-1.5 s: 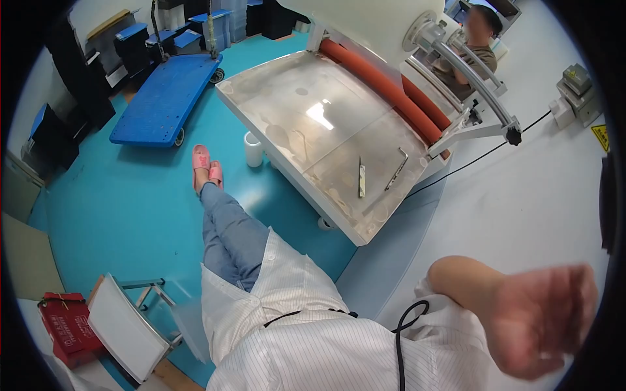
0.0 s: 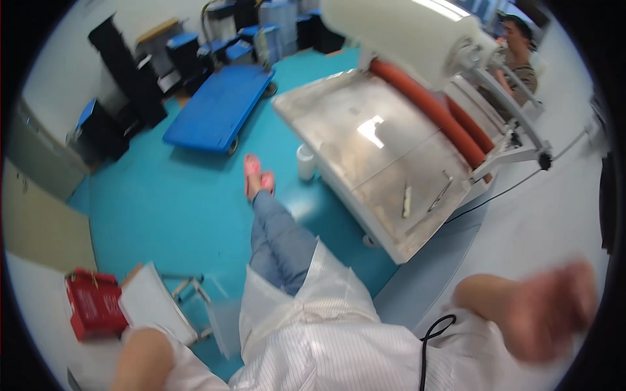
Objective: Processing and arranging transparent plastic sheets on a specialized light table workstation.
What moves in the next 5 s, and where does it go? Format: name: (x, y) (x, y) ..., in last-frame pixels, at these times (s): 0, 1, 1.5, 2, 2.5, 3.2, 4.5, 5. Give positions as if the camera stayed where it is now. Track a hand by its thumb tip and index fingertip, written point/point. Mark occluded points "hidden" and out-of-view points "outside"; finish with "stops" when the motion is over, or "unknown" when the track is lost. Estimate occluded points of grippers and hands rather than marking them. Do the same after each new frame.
small metal utility knife: (406, 199) (406, 199) (348, 137) (333, 154) (333, 153) (341, 153) (337, 151) (354, 149)
left hand: (107, 341)/(82, 311) (280, 267)/(276, 247) (277, 266)/(273, 245) (275, 272)/(267, 249) (275, 273)/(266, 249) (274, 263)/(269, 258) (268, 259)/(264, 258) (294, 170)/(305, 169)

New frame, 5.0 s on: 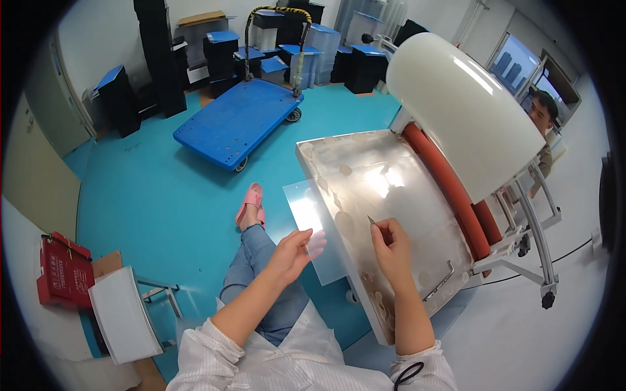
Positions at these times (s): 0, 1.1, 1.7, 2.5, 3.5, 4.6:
small metal utility knife: (373, 223) (338, 179) (352, 214) hidden hidden (335, 179)
transparent plastic sheet: (337, 225) (271, 229) (257, 233) (147, 299) (130, 309) (124, 309)
transparent plastic sheet: hidden hidden hidden hidden (326, 226) (276, 249)
left hand: (306, 228)/(316, 228) (230, 248)/(243, 242) (230, 235)/(246, 228) (132, 333)/(128, 321) (143, 342)/(141, 353) (231, 254)/(246, 245)
right hand: (374, 227)/(375, 232) (341, 182)/(345, 183) (354, 216)/(357, 217) (387, 227)/(386, 230) (391, 226)/(391, 228) (337, 183)/(341, 184)

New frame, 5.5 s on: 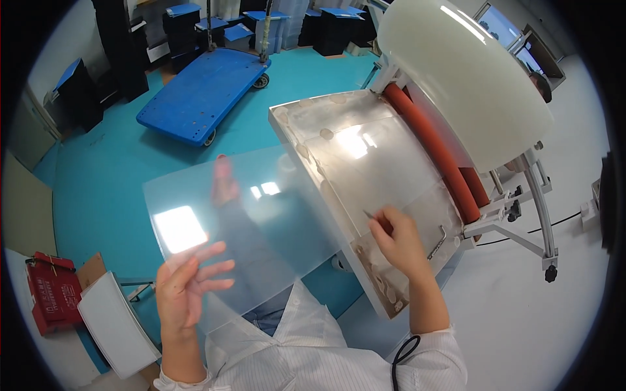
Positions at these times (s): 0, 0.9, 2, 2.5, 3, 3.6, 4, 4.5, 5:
small metal utility knife: (372, 217) (367, 201) (307, 148) (320, 168) (364, 219) (367, 190) (373, 187) (352, 196) (329, 146)
transparent plastic sheet: (243, 235) (285, 221) (242, 227) (233, 232) (210, 251) (108, 331) (119, 322) stops
transparent plastic sheet: (377, 176) (319, 201) (236, 220) (225, 229) (205, 252) (107, 332) (118, 322) stops
transparent plastic sheet: hidden hidden hidden hidden hidden hidden hidden (297, 209) (269, 224)
left hand: (193, 256)/(205, 237) (270, 225)/(278, 220) (197, 250)/(208, 239) (196, 246)/(209, 232) (161, 279)/(169, 263) (121, 356)/(117, 348) (138, 343)/(145, 353) (146, 304)/(156, 315) (227, 240)/(240, 228)
right hand: (374, 225)/(380, 227) (366, 204)/(370, 209) (311, 151)/(315, 152) (324, 172)/(328, 171) (365, 225)/(371, 229) (363, 196)/(363, 200) (382, 194)/(380, 197) (352, 198)/(356, 202) (330, 149)/(335, 151)

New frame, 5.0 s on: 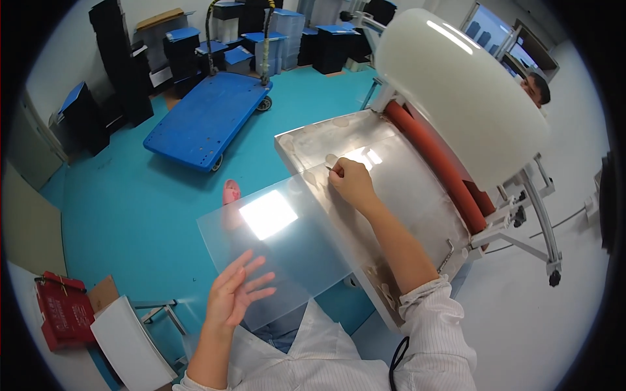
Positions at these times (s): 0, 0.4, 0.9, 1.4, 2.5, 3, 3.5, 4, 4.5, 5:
small metal utility knife: (332, 170) (311, 173) (328, 198) (368, 236) (360, 224) (363, 225) (339, 178) (306, 175) (337, 217) hidden
transparent plastic sheet: (279, 249) (253, 254) (252, 257) (244, 265) (269, 260) (288, 243) (272, 251) (248, 260) (245, 265) (190, 286)
transparent plastic sheet: hidden hidden hidden hidden (343, 213) (310, 232) (280, 247) (247, 258) (242, 266) (188, 287)
left hand: (240, 267)/(251, 254) (211, 276)/(222, 261) (209, 271)/(220, 253) (191, 289)/(198, 273) (247, 268)/(249, 256) (285, 246)/(288, 239) (243, 268)/(248, 256) (205, 278)/(214, 265) (204, 277)/(215, 261) (153, 324)/(156, 306)
right hand: (333, 173)/(337, 174) (314, 176)/(317, 176) (331, 204)/(335, 204) (370, 242)/(375, 245) (360, 230)/(363, 230) (362, 229)/(364, 232) (342, 183)/(346, 184) (311, 177)/(313, 178) (340, 222)/(343, 222) (364, 238)/(367, 240)

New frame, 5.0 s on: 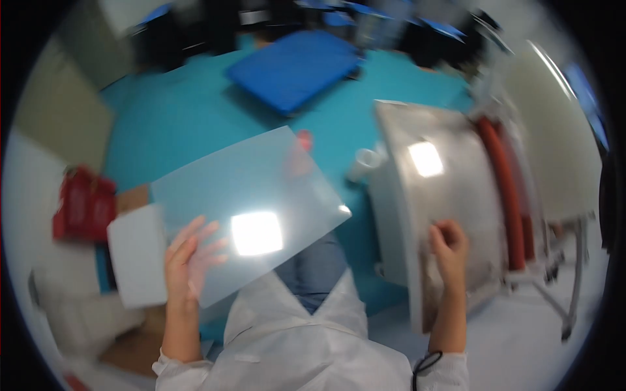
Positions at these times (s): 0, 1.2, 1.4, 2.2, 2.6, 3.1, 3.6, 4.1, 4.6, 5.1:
small metal utility knife: hidden hidden (426, 194) (401, 148) (421, 220) (449, 218) (442, 207) (447, 204) (450, 203) (454, 207)
transparent plastic sheet: (249, 210) (148, 249) (144, 253) (144, 253) (144, 253) (144, 253) hidden hidden hidden hidden
transparent plastic sheet: (249, 210) (147, 249) (144, 253) (144, 253) (144, 253) (144, 253) hidden hidden hidden hidden
transparent plastic sheet: hidden (362, 211) (362, 211) (347, 190) (339, 194) (210, 214) (143, 255) (135, 259) stops
left hand: (191, 236)/(200, 219) (160, 271)/(164, 287) (229, 228)/(240, 238) (279, 201)/(292, 193) (287, 195)/(301, 187) (181, 246)/(189, 230) (145, 283)/(153, 281) (188, 228)/(167, 207) (167, 214)/(155, 203) (138, 232)/(116, 229)
right hand: (433, 229)/(435, 233) (439, 221)/(439, 224) (426, 198)/(429, 203) (404, 153)/(405, 154) (425, 224)/(429, 226) (445, 224)/(445, 226) (442, 213)/(442, 217) (446, 207)/(444, 211) (448, 208)/(447, 211) (452, 209)/(449, 212)

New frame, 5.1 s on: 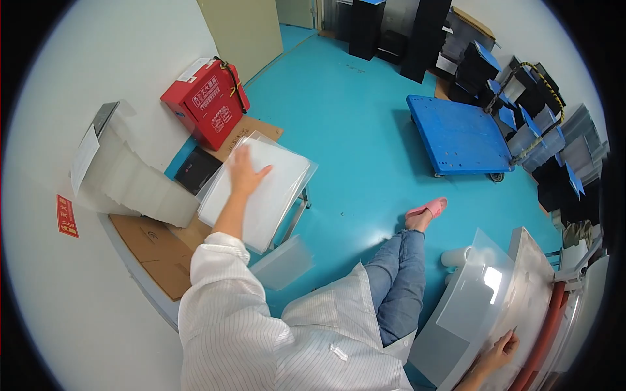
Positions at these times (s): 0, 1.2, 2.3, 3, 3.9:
small metal utility knife: (514, 332) (517, 276) (491, 358) (516, 328) (519, 276)
transparent plastic sheet: (260, 191) (295, 202) stops
transparent plastic sheet: (476, 290) (515, 295) (522, 302) (523, 303) (528, 290)
transparent plastic sheet: hidden hidden (524, 325) (524, 325) (495, 292)
left hand: (272, 168)/(251, 148) (447, 262)/(448, 270) (471, 263)/(469, 259) (470, 286)/(464, 286) (472, 271)/(462, 270)
right hand: (512, 333)/(508, 335) (516, 280)/(516, 282) (489, 361)/(489, 365) (515, 331)/(512, 334) (518, 281)/(518, 283)

